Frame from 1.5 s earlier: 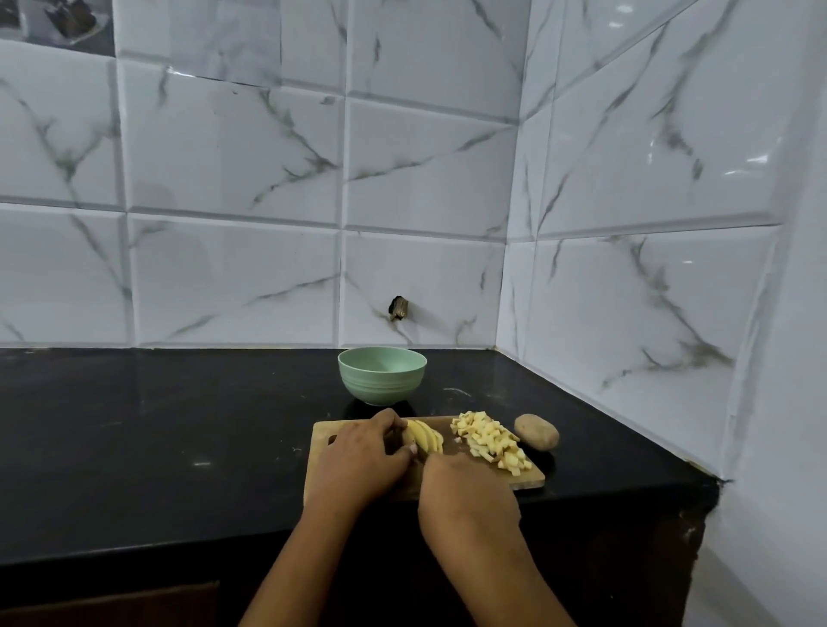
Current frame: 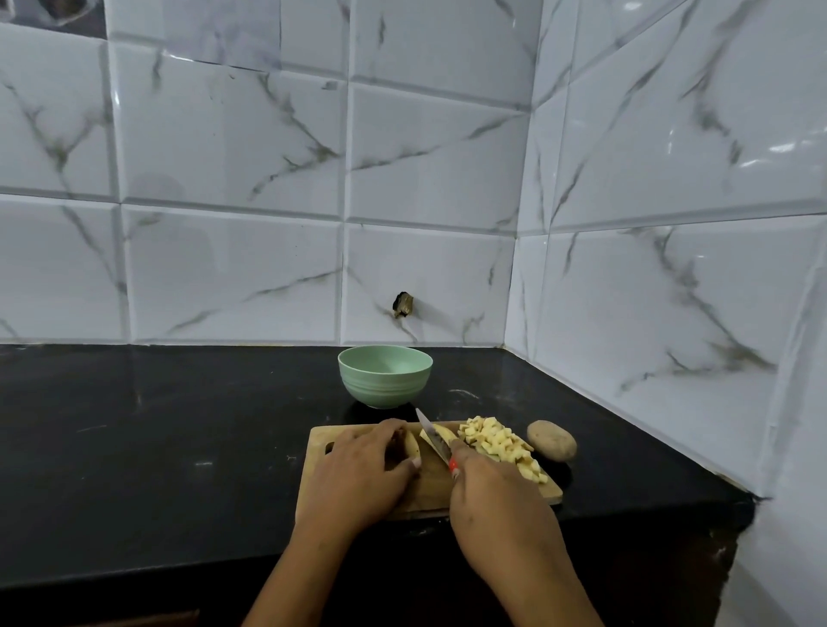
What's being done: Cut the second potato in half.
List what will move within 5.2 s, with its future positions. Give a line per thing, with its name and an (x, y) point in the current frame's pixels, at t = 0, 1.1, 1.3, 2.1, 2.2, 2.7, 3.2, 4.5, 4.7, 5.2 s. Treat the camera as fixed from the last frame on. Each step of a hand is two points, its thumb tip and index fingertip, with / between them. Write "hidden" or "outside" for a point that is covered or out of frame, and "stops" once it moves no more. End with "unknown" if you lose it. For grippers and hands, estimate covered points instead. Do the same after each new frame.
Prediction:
red-handled knife: (441, 446) (444, 461) (446, 461) (436, 467) (438, 467) (419, 460) (409, 455) (417, 458) (416, 455) (429, 463)
potato half with skin: (407, 445) (407, 452) (406, 452) (407, 460) (408, 460) (409, 463) (400, 457) stops
left hand: (418, 449)/(411, 412) (400, 445)/(409, 434) (362, 446)/(394, 427) (413, 447)/(403, 435) (413, 449)/(411, 444) (408, 451)/(406, 438) (402, 449)/(397, 438) (408, 452)/(397, 436) (411, 460)/(399, 441) (408, 459)/(399, 440)
right hand: (460, 456)/(446, 411) (459, 462)/(445, 433) (458, 464)/(448, 425) (448, 473)/(436, 434) (450, 471)/(440, 431) (439, 469)/(421, 416) (427, 476)/(401, 439) (437, 527)/(433, 493) (428, 507)/(425, 475) (452, 526)/(455, 508)

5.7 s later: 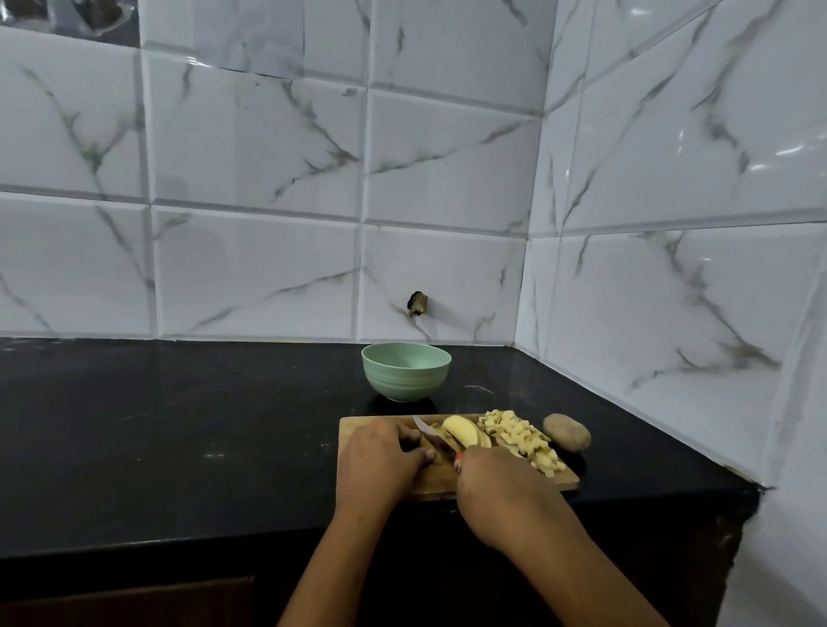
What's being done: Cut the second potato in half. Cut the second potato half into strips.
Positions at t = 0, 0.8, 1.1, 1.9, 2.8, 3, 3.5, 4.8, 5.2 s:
red-handled knife: (445, 447) (451, 465) (453, 471) (499, 440) (521, 433) (523, 435) (535, 441) (514, 438) (502, 423)
potato half with skin: (432, 447) (436, 440) (437, 444) (440, 442) (422, 421) (424, 419) stops
stack of potato slices: (465, 432) (465, 432) (465, 432) (465, 432) (465, 432) (465, 432) (465, 432) (369, 417) (367, 419)
left hand: (432, 442)/(427, 430) (427, 444)/(427, 436) (428, 442)/(422, 426) (441, 440)/(438, 410) (427, 434)/(430, 431) (411, 429)/(425, 431) (419, 422)/(451, 403) (367, 419)/(378, 406) (371, 429)/(380, 404)
right hand: (467, 483)/(463, 473) (440, 494)/(442, 470) (475, 504)/(472, 496) (512, 441)/(510, 466) (534, 436)/(531, 468) (534, 441)/(529, 470) (546, 448)/(539, 476) (525, 447)/(521, 480) (493, 438)/(505, 455)

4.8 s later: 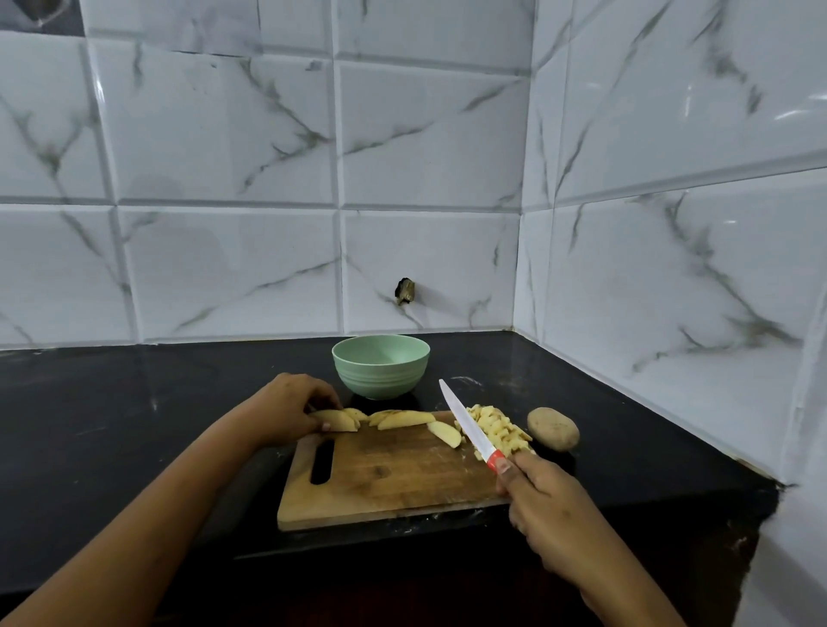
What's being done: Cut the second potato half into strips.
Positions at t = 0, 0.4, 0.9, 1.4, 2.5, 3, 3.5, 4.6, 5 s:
red-handled knife: (482, 442) (470, 425) (426, 393) (426, 400) (453, 416) (431, 427) (447, 483) (435, 482) (428, 472)
potato slice: (445, 433) (445, 433) (436, 428) (422, 440) (439, 462) (424, 462) stops
left hand: (330, 423)/(344, 408) (335, 434)/(347, 406) (359, 421)/(374, 399) (370, 439)/(386, 420) (427, 451)/(427, 442) (426, 457)/(416, 435) (430, 458)/(418, 439) (424, 454)/(416, 438) (417, 450)/(413, 425)
right hand: (495, 453)/(490, 491) (459, 443)/(474, 461) (446, 419)/(455, 408) (438, 437)/(449, 427) (436, 443)/(460, 447) (430, 451)/(442, 436) (460, 478)/(447, 455) (473, 556)/(442, 453) (457, 506)/(442, 450)

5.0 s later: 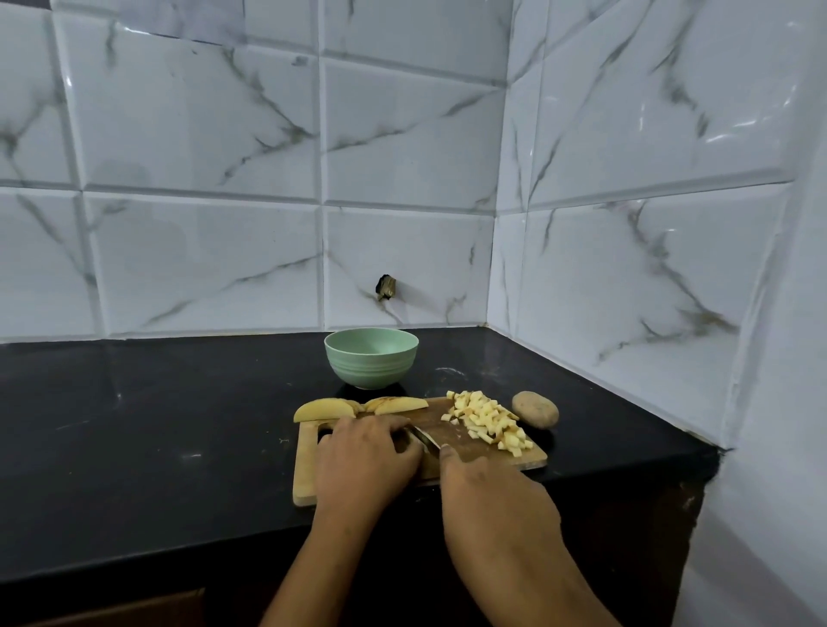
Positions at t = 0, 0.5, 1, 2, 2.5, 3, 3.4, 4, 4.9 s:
red-handled knife: (433, 447) (489, 441) (480, 453) (447, 438) (443, 458) (474, 436) (441, 471) (473, 450) (474, 435)
potato slice: (425, 438) (444, 441) (441, 443) (448, 444) (436, 445) (405, 435) (402, 431) (411, 434) (424, 438)
left hand: (420, 429)/(412, 408) (409, 424)/(424, 400) (461, 436)/(438, 426) (437, 434)/(431, 443) (427, 431)/(426, 439) (419, 417)/(417, 418) (381, 404)/(397, 387) (399, 418)/(412, 408) (423, 428)/(416, 414)
right hand: (462, 475)/(444, 427) (509, 440)/(487, 407) (501, 465)/(483, 419) (479, 473)/(454, 410) (478, 504)/(451, 428) (505, 461)/(476, 403) (464, 468)/(435, 428) (495, 447)/(467, 406) (493, 433)/(470, 400)

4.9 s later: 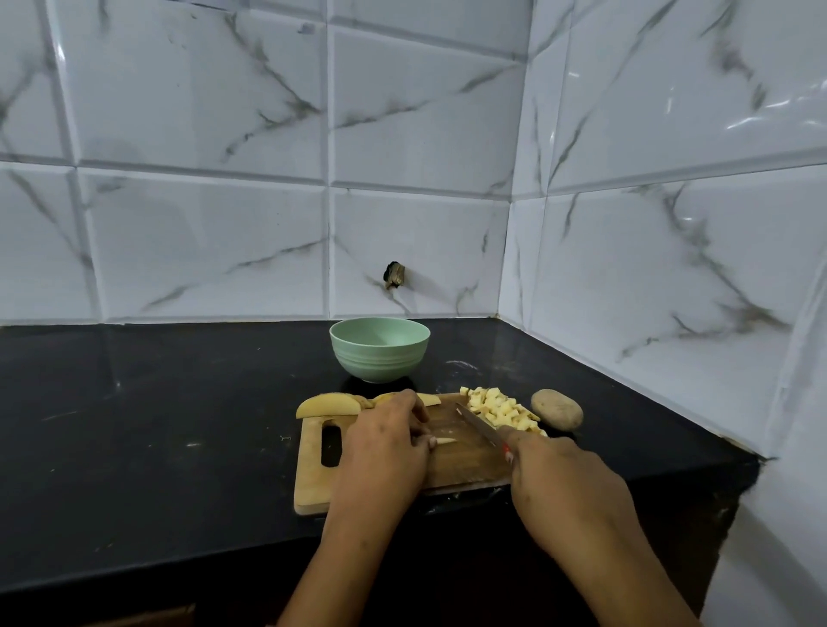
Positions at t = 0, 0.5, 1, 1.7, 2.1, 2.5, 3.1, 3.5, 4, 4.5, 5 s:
red-handled knife: (494, 438) (454, 449) (452, 458) (489, 435) (490, 444) (483, 434) (488, 408) (491, 409) (489, 419) (483, 444) (497, 445)
potato slice: (439, 441) (436, 440) (460, 435) (470, 430) hidden hidden hidden hidden hidden hidden hidden
potato slice: hidden hidden hidden hidden hidden hidden hidden (438, 381) (423, 442) (424, 445) (433, 435)
left hand: (437, 429)/(430, 413) (436, 431)/(427, 410) (419, 436)/(414, 402) (416, 424)/(422, 385) (388, 405)/(379, 345) (408, 408)/(411, 375) (432, 402)/(432, 395) (440, 378)/(433, 375) (409, 433)/(422, 432) (416, 438)/(430, 430) (426, 428)/(438, 420)
right hand: (516, 437)/(489, 399) (488, 466)/(456, 403) (482, 480)/(453, 408) (516, 436)/(494, 382) (515, 449)/(480, 404) (505, 428)/(480, 399) (505, 422)/(492, 390) (508, 425)/(492, 394) (502, 435)/(486, 401) (499, 461)/(482, 422) (513, 459)/(498, 425)

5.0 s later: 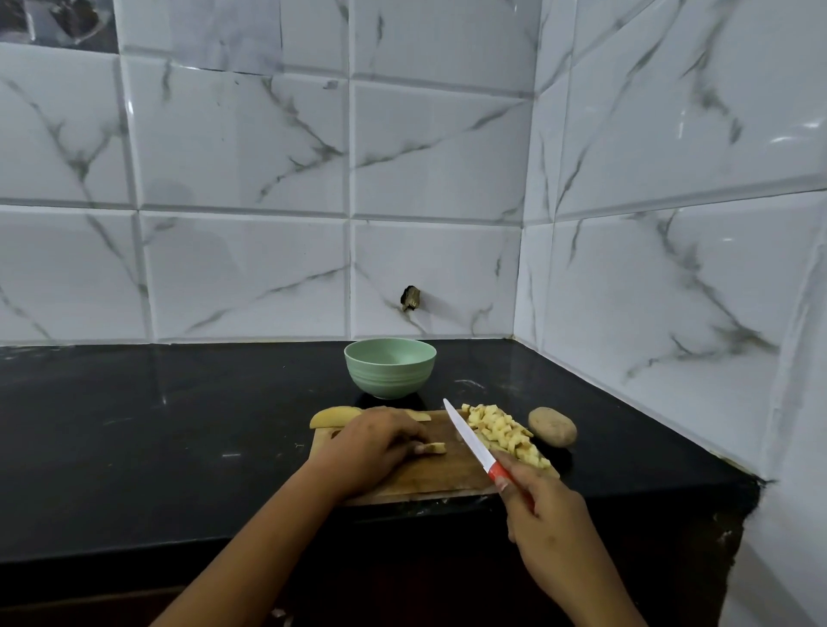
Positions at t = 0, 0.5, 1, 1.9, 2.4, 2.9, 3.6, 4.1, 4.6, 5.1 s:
red-handled knife: (485, 456) (474, 461) (469, 457) (441, 452) (444, 460) (431, 454) (424, 451) (421, 451) (425, 460) (423, 463)
potato slice: (430, 447) (422, 446) (427, 453) (432, 450) (433, 449) (429, 448) (424, 450) (423, 456) (420, 456) (417, 458)
left hand: (423, 440)/(435, 433) (410, 435)/(420, 410) (426, 446)/(426, 436) (434, 441)/(429, 436) (433, 441)/(430, 435) (431, 443)/(431, 441) (424, 446)/(425, 440) (421, 443)/(423, 438) (419, 444)/(419, 437) (412, 444)/(412, 436)
right hand: (498, 469)/(487, 438) (488, 469)/(475, 431) (488, 457)/(471, 414) (476, 503)/(454, 423) (469, 502)/(457, 430) (468, 499)/(444, 425) (453, 491)/(433, 422) (453, 497)/(433, 424) (450, 509)/(432, 428) (454, 511)/(428, 428)

